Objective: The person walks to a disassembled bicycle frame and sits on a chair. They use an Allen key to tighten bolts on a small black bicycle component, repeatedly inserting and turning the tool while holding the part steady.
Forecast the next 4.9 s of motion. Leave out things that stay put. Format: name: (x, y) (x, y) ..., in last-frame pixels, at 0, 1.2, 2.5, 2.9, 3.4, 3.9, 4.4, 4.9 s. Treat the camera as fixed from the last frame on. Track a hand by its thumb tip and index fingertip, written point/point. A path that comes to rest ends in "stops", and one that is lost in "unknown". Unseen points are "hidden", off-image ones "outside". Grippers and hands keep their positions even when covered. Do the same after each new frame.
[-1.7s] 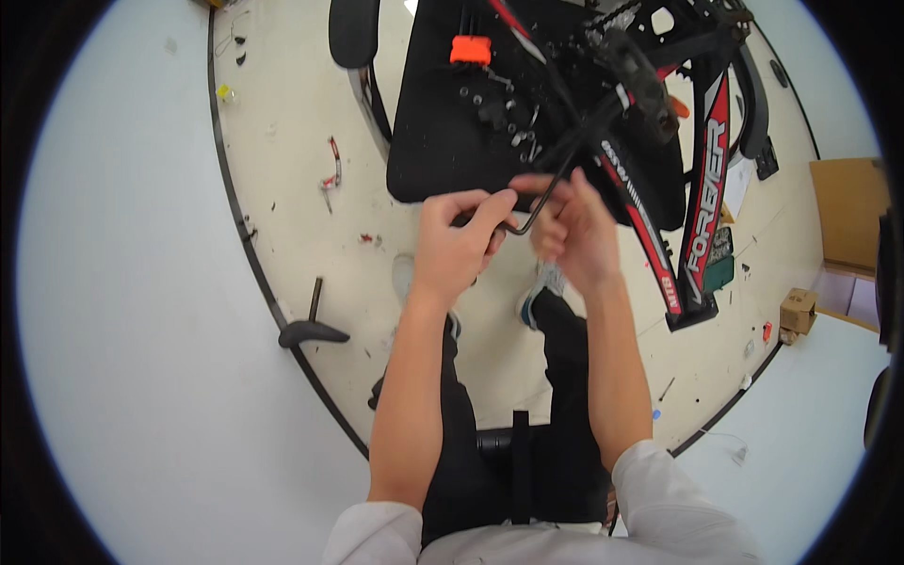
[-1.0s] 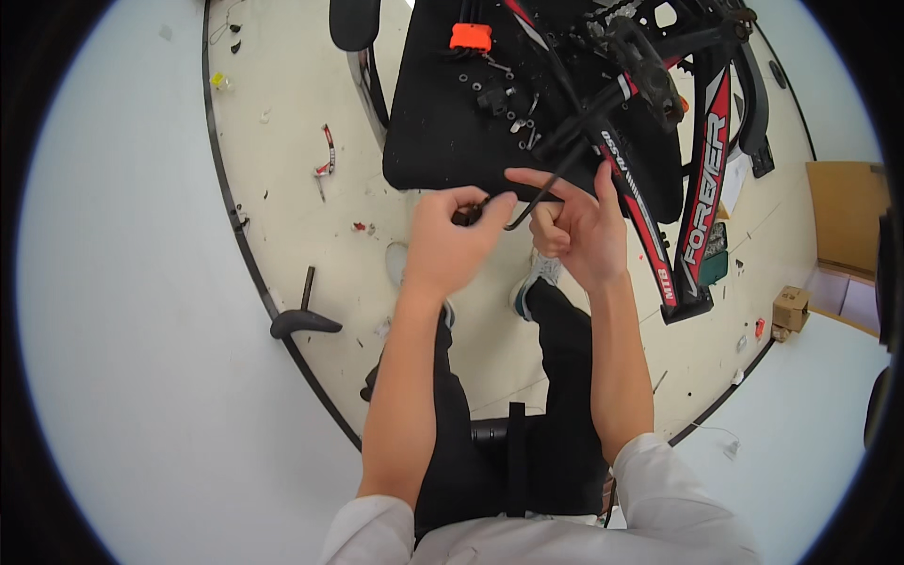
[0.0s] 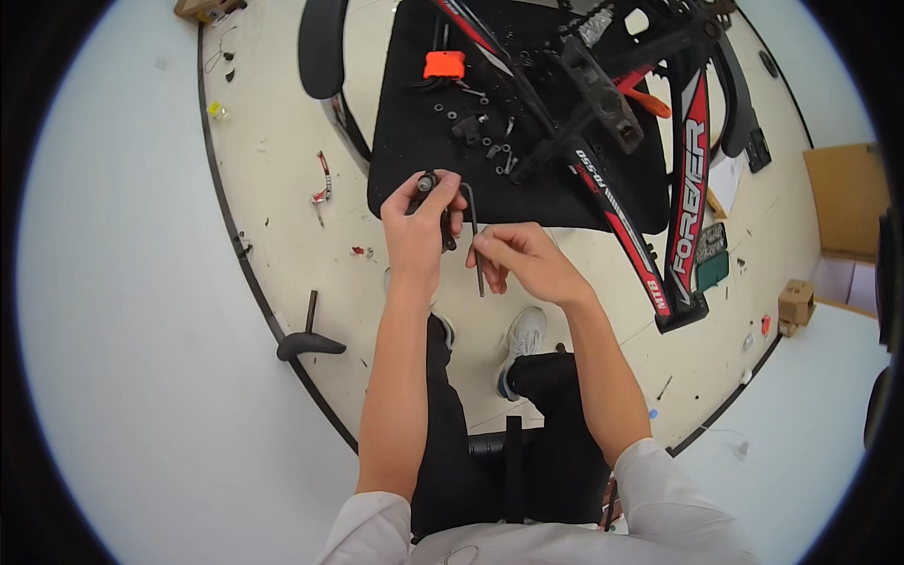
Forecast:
black disc brake caliper: (435, 206) (418, 216) (420, 231) (422, 237) (485, 254) (505, 252) (447, 209) (414, 221)
long L-shaped Allen key: (476, 237) (460, 248) (484, 218) (476, 212) (531, 213) (566, 222) (508, 221) (468, 212)
left hand: (455, 180)/(459, 186) (441, 188)/(444, 196) (431, 199)/(445, 213) (409, 182)/(437, 198) (529, 251)/(510, 253) (534, 243)/(515, 257) (472, 186)/(468, 220) (444, 201)/(445, 213)
right hand: (476, 246)/(482, 269) (475, 286)/(451, 272) (490, 218)/(498, 205) (474, 207)/(492, 202) (542, 194)/(525, 174) (576, 163)/(590, 206) (498, 223)/(488, 235) (486, 225)/(472, 225)

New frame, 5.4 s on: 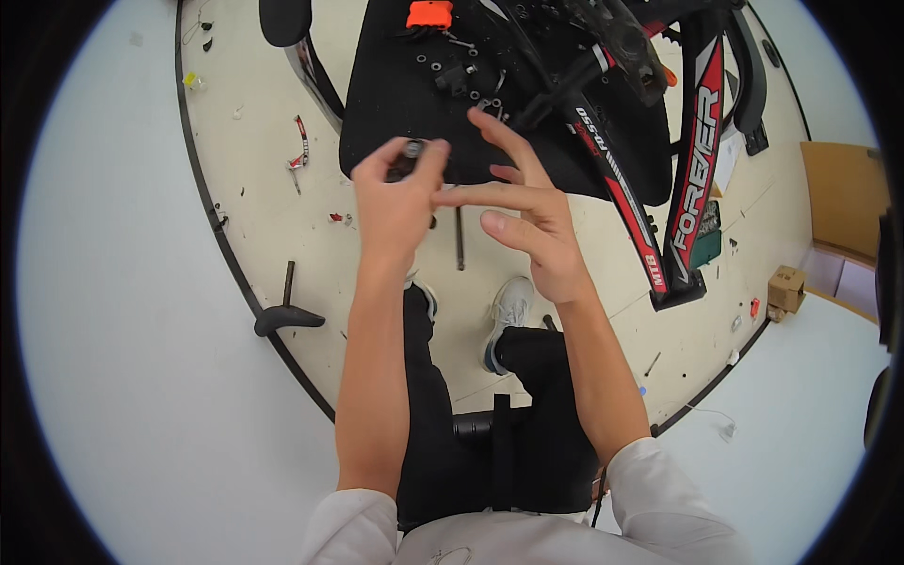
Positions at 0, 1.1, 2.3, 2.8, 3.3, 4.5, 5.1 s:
black disc brake caliper: (405, 165) (397, 178) (441, 205) (434, 207) (429, 207) (430, 184) (449, 195)
long L-shaped Allen key: (459, 226) (423, 234) (535, 174) (540, 169) (526, 183) (475, 220) (496, 225)
left hand: (442, 143)/(440, 154) (421, 143)/(428, 154) (483, 193)/(475, 204) (482, 186)/(476, 199) (483, 194)/(476, 208) (468, 169)/(466, 179) (486, 194)/(483, 198)
right hand: (487, 221)/(452, 186) (481, 164)/(448, 176) (518, 156)/(526, 122) (550, 131)/(545, 112) (489, 176)/(520, 125) (467, 228)/(483, 144) (471, 204)/(508, 117)

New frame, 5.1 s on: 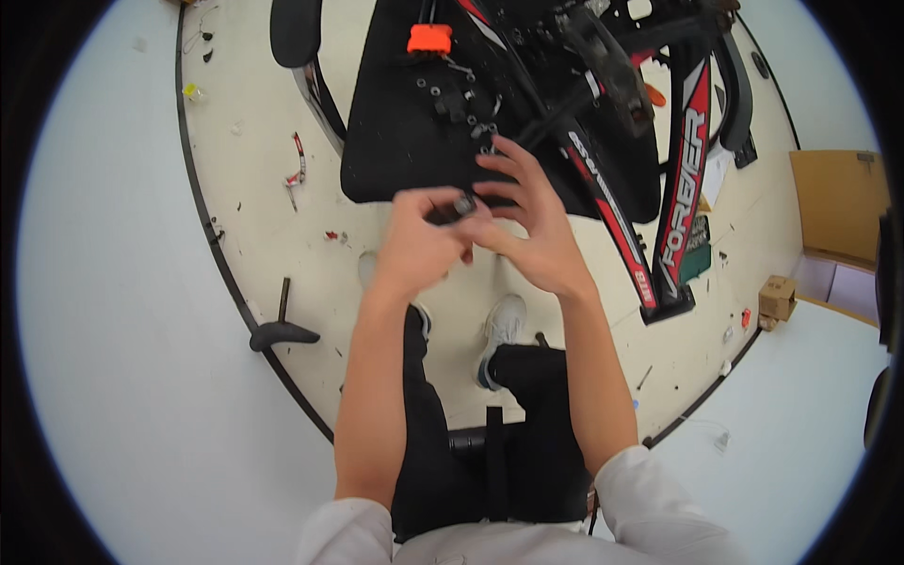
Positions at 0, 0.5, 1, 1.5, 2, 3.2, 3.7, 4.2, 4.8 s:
black disc brake caliper: (449, 218) (420, 217) (429, 210) (454, 227) (420, 243) (450, 243) (403, 232) (413, 200) (411, 222)
long L-shaped Allen key: (494, 247) (480, 224) (475, 246) (490, 249) (504, 251) (543, 248) (492, 242) (462, 250) (479, 218)
left hand: (484, 217)/(481, 221) (465, 200)/(462, 205) (471, 193)/(468, 202) (488, 218)/(481, 226) (468, 241)/(465, 243) (489, 258)/(479, 254) (449, 225)/(452, 226) (450, 190)/(448, 202) (456, 212)/(452, 215)
right hand: (472, 227)/(506, 143) (490, 241)/(480, 195) (460, 273)/(469, 178) (474, 243)/(508, 147) (494, 242)/(488, 189) (515, 194)/(516, 144) (464, 220)/(478, 163) (458, 303)/(398, 280) (561, 156)/(469, 173)

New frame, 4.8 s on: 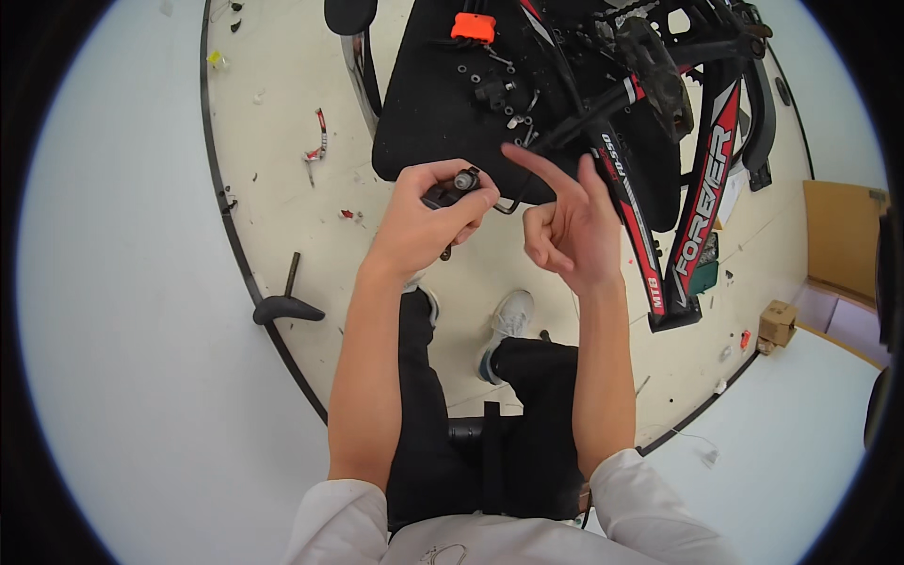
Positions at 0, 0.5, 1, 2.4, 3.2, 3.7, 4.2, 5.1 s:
black disc brake caliper: (448, 201) (441, 207) (435, 202) (416, 180) (456, 200) (458, 206) (458, 204) (435, 192)
long L-shaped Allen key: (514, 205) (491, 243) (483, 234) (488, 195) (537, 149) (521, 168) (527, 151) (473, 209)
left hand: (493, 196)/(489, 198) (488, 200)/(481, 205) (478, 191)/(472, 200) (456, 166)/(454, 177) (463, 142)/(482, 177) (454, 148)/(479, 181) (460, 146)/(477, 181) (432, 130)/(455, 161)
right hand: (600, 153)/(507, 161) (547, 175)/(496, 196) (516, 194)/(485, 207) (495, 223)/(479, 197) (522, 215)/(480, 171) (523, 219)/(500, 164) (534, 201)/(499, 143) (478, 229)/(468, 223)

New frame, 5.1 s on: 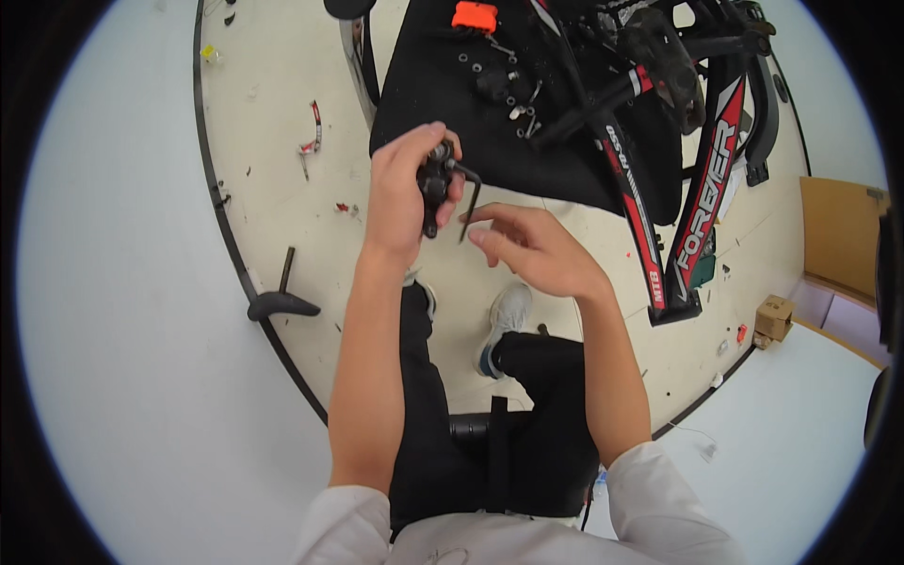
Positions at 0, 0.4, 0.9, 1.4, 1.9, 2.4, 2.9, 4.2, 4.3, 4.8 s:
black disc brake caliper: (434, 184) (453, 201) (428, 186) (436, 185) (491, 199) (476, 195) (425, 192) (430, 186) (427, 192) (446, 199)
long L-shaped Allen key: (472, 202) (519, 135) (479, 176) (495, 166) (540, 220) (553, 189) (473, 173) (472, 165) (512, 143) (518, 122)
left hand: (430, 120)/(454, 151) (454, 144)/(472, 174) (418, 127)/(453, 157) (424, 128)/(454, 155) (543, 196)/(532, 221) (509, 183)/(490, 215) (432, 129)/(454, 167) (440, 127)/(462, 167) (440, 130)/(465, 173) (457, 131)/(474, 176)
right hand: (477, 222)/(466, 217) (546, 210)/(488, 153) (490, 187)/(489, 176) (509, 170)/(520, 158) (554, 169)/(568, 200) (573, 165)/(545, 189) (529, 171)/(486, 162) (546, 141)/(460, 179) (580, 138)/(476, 157) (584, 162)/(473, 181)

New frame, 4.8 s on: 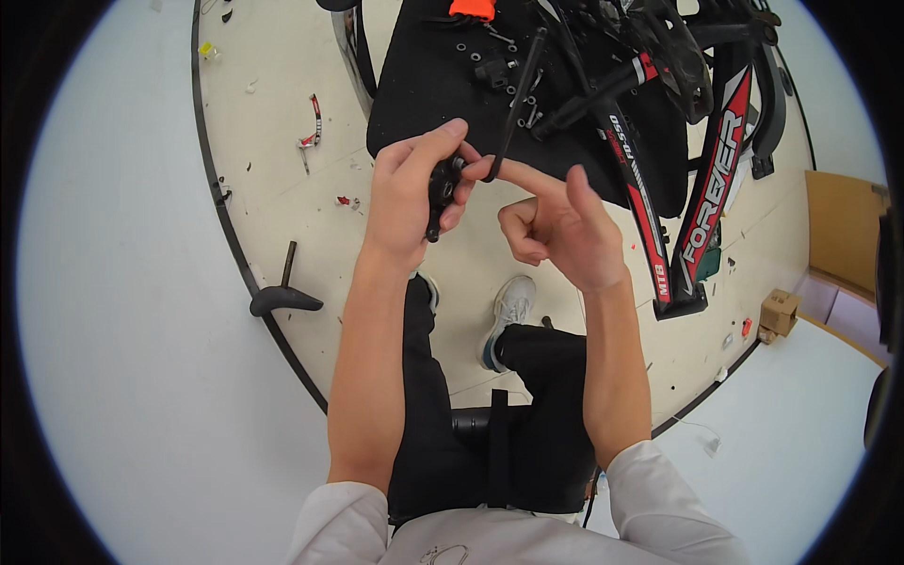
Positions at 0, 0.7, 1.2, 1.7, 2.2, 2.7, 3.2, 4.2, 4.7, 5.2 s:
black disc brake caliper: (442, 189) (409, 175) (493, 204) (500, 176) (468, 183) (464, 181) (488, 203) (512, 180) (445, 157) (465, 158)
long L-shaped Allen key: (516, 109) (455, 189) (565, 194) (611, 176) (564, 153) (551, 159) (571, 173) (582, 174) (448, 227) (502, 170)
left hand: (452, 119)/(471, 166) (408, 106)/(436, 138) (541, 172)/(538, 200) (500, 115)/(523, 153) (451, 116)/(490, 154) (466, 130)/(481, 141) (522, 189)/(523, 198) (517, 195)/(501, 170) (462, 155)/(452, 166) (485, 154)/(479, 165)
right hand: (585, 150)/(471, 171) (549, 156)/(462, 191) (606, 147)/(558, 144) (630, 157)/(579, 174) (588, 144)/(536, 135) (569, 152)/(526, 139) (584, 157)/(559, 165) (551, 199)/(523, 157) (454, 235)/(415, 278) (502, 172)/(486, 161)

